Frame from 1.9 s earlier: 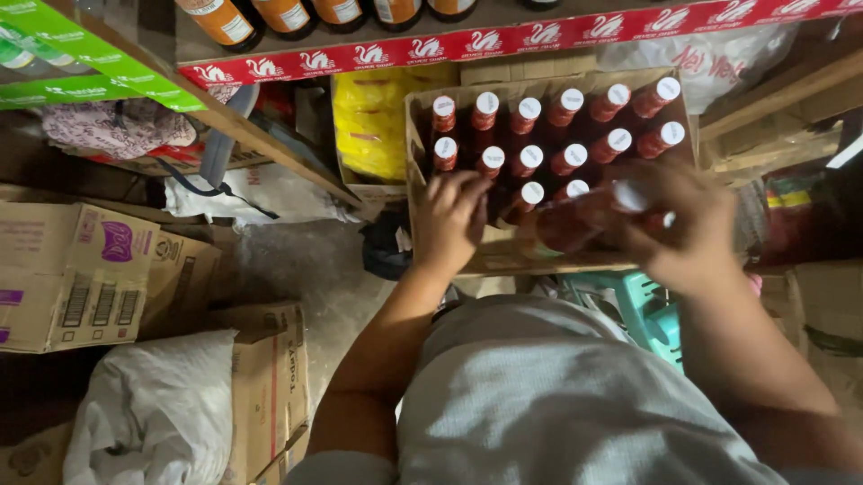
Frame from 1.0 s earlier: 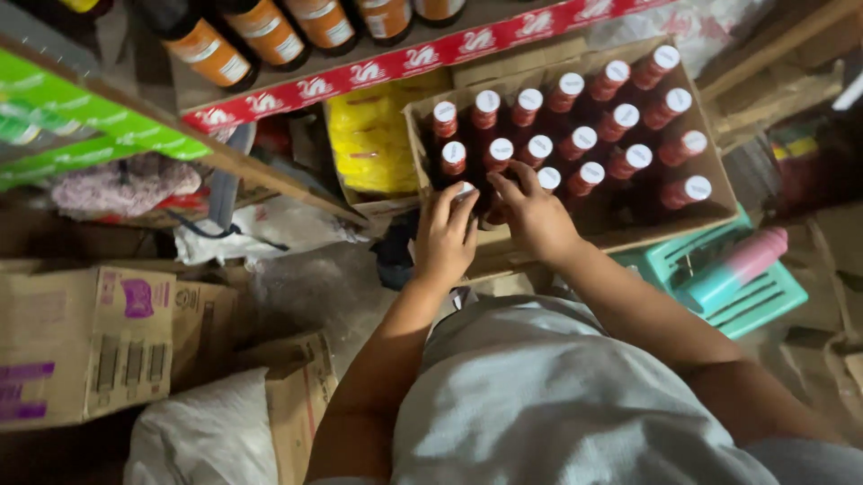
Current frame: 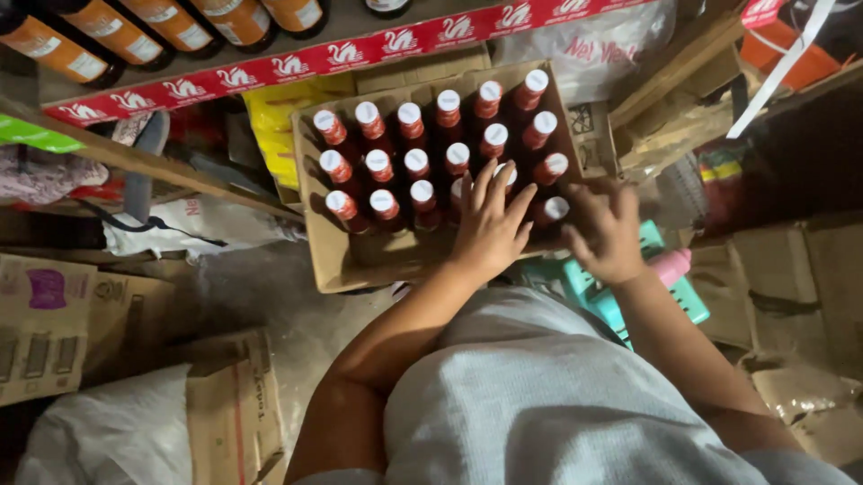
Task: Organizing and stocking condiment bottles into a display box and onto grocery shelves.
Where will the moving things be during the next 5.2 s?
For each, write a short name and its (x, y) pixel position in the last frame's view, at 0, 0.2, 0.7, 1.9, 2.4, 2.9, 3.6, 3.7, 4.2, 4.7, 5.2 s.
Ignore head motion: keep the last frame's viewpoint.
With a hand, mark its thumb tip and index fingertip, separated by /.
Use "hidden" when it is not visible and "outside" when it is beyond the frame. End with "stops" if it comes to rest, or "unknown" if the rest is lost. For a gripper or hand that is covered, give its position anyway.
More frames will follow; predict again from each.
left hand: (528, 227)/(532, 188) (534, 216)/(540, 178) (537, 216)/(534, 177) (502, 230)/(482, 188) (499, 203)/(486, 153) (492, 158)/(477, 96) (484, 219)/(452, 176) (484, 224)/(451, 182) (449, 175)/(397, 143) (402, 126)/(348, 104) (373, 192)/(322, 168)
right hand: (566, 227)/(573, 189) (572, 234)/(572, 198) (567, 160)/(560, 127) (527, 200)/(508, 173) stops

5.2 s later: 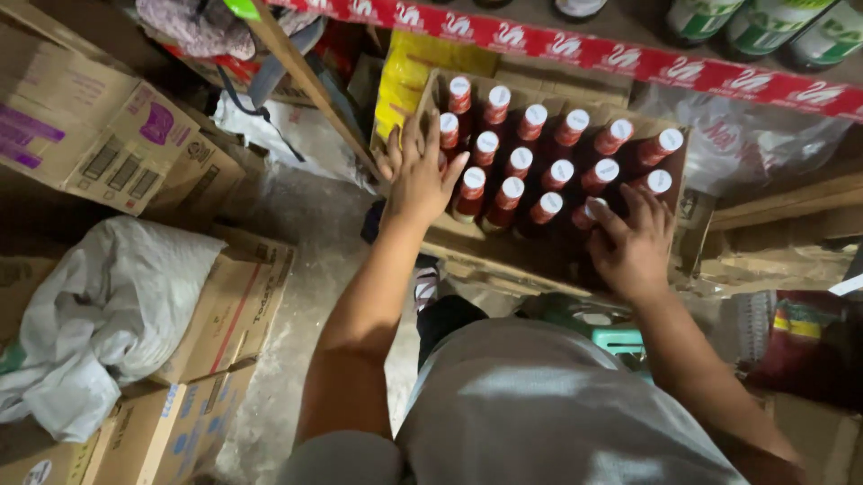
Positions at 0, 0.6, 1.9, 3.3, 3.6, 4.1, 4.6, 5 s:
left hand: (465, 160)/(435, 117) (518, 211)/(483, 156) (497, 218)/(498, 156) (559, 253)/(595, 217) (561, 249)/(597, 205) (566, 233)/(611, 200) (574, 223)/(608, 203) (528, 204)/(550, 164)
right hand: (594, 237)/(592, 203) (589, 247)/(602, 204) (577, 184)/(587, 163) (599, 262)/(617, 240) (600, 262)/(609, 252) (594, 236)/(596, 235) (624, 229)/(624, 220) (609, 214)/(608, 201)

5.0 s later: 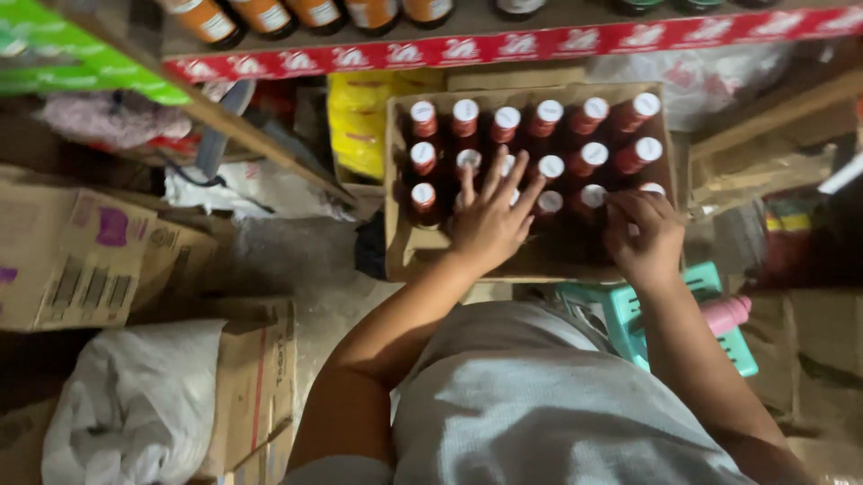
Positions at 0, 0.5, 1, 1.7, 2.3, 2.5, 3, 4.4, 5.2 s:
left hand: (531, 220)/(542, 178) (422, 220)/(408, 190) (405, 247)/(392, 217) (348, 219)/(349, 201) (389, 208)/(387, 180) (413, 213)/(395, 166) (413, 201)/(400, 158) (406, 192)/(410, 171) (398, 203)/(405, 183)
right hand: (614, 210)/(610, 198) (475, 225)/(474, 216) (396, 240)/(384, 231) (397, 240)/(387, 230) (413, 244)/(404, 237) (417, 250)/(405, 240) (425, 266)/(421, 252) (438, 258)/(436, 249) (427, 255)/(430, 229)

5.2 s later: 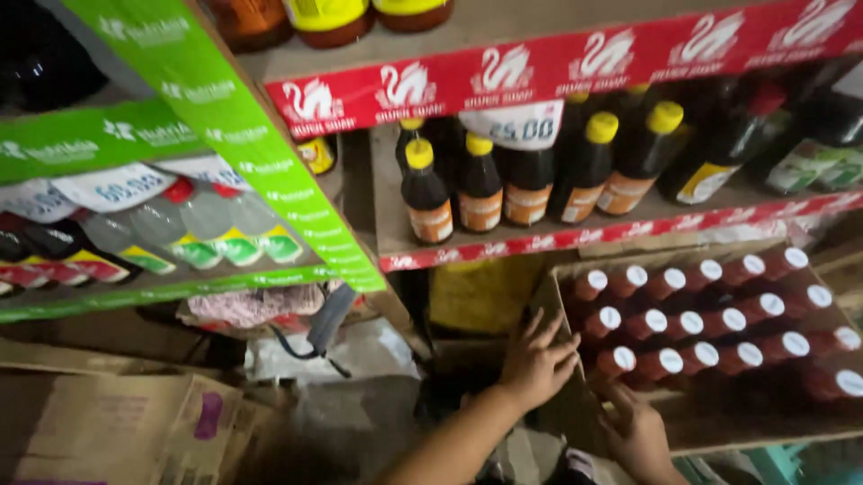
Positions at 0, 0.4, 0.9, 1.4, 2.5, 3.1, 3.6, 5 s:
ketchup bottle with yellow neck seal: hidden hidden hidden outside outside outside (663, 259) (690, 371)
ketchup bottle with yellow neck seal: hidden hidden hidden outside outside outside (859, 313) (739, 380)
left hand: (576, 361)/(579, 340) (566, 373)/(573, 344) (577, 376)/(560, 335) (529, 306)/(523, 287) outside outside (780, 358)/(721, 280) (703, 393)/(715, 367)
right hand: (600, 412)/(598, 384) (573, 434)/(573, 405) (590, 419)/(581, 392) (573, 346)/(577, 335) outside outside (854, 382)/outside (738, 387)/(739, 368)

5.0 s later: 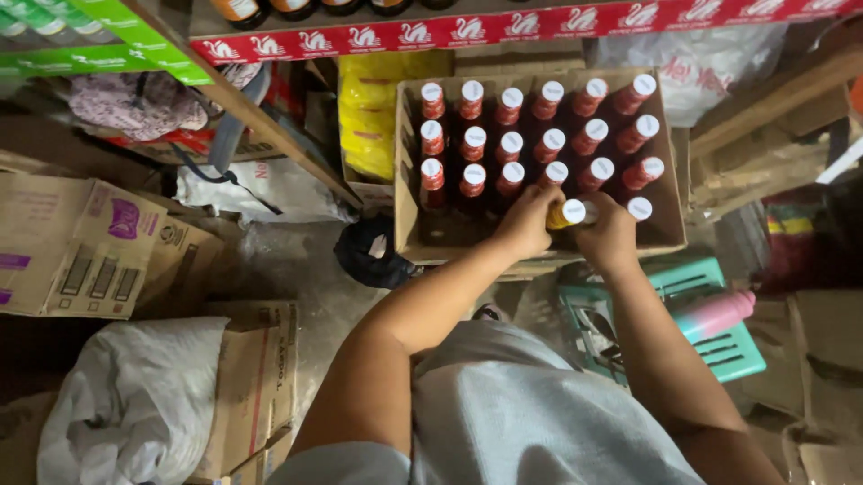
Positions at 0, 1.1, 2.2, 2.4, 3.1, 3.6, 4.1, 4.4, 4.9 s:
ketchup bottle with yellow neck seal: (561, 214) (514, 198) hidden hidden hidden hidden hidden hidden hidden
ketchup bottle with yellow neck seal: (591, 218) (536, 224) hidden hidden hidden hidden hidden hidden hidden
blue and orange cleaning rag: hidden hidden outside outside outside outside outside outside (139, 391)
left hand: (547, 228)/(561, 201) (534, 227)/(529, 189) (119, 436)/(79, 444) (61, 457)/(3, 476) (29, 451)/outside (33, 460)/outside outside outside (179, 367)/(183, 352)
right hand: (573, 218)/(579, 201) (530, 216)/(525, 193) (206, 405)/(185, 407) (205, 437)/(185, 441) (236, 403)/(220, 401) (241, 394)/(226, 389) (290, 383)/(278, 374) (248, 390)/(227, 378) (219, 360)/(235, 333)

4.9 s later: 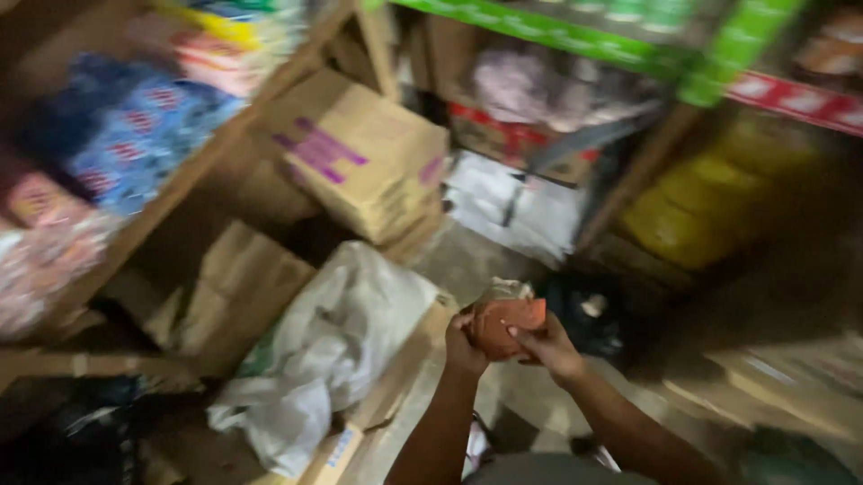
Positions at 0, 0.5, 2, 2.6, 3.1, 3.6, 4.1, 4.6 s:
blue and orange cleaning rag: (507, 325) (762, 349) (786, 348) (707, 221) outside outside outside outside
left hand: (466, 310)/(477, 300) (466, 273)/(457, 258) (629, 276)/(624, 270) (610, 233)/(625, 207) (821, 70)/(796, 52) outside outside outside
right hand: (516, 330)/(528, 313) (726, 344)/(722, 328) (711, 321)/(693, 309) (664, 232)/(645, 229) (824, 101)/(819, 67) outside outside outside

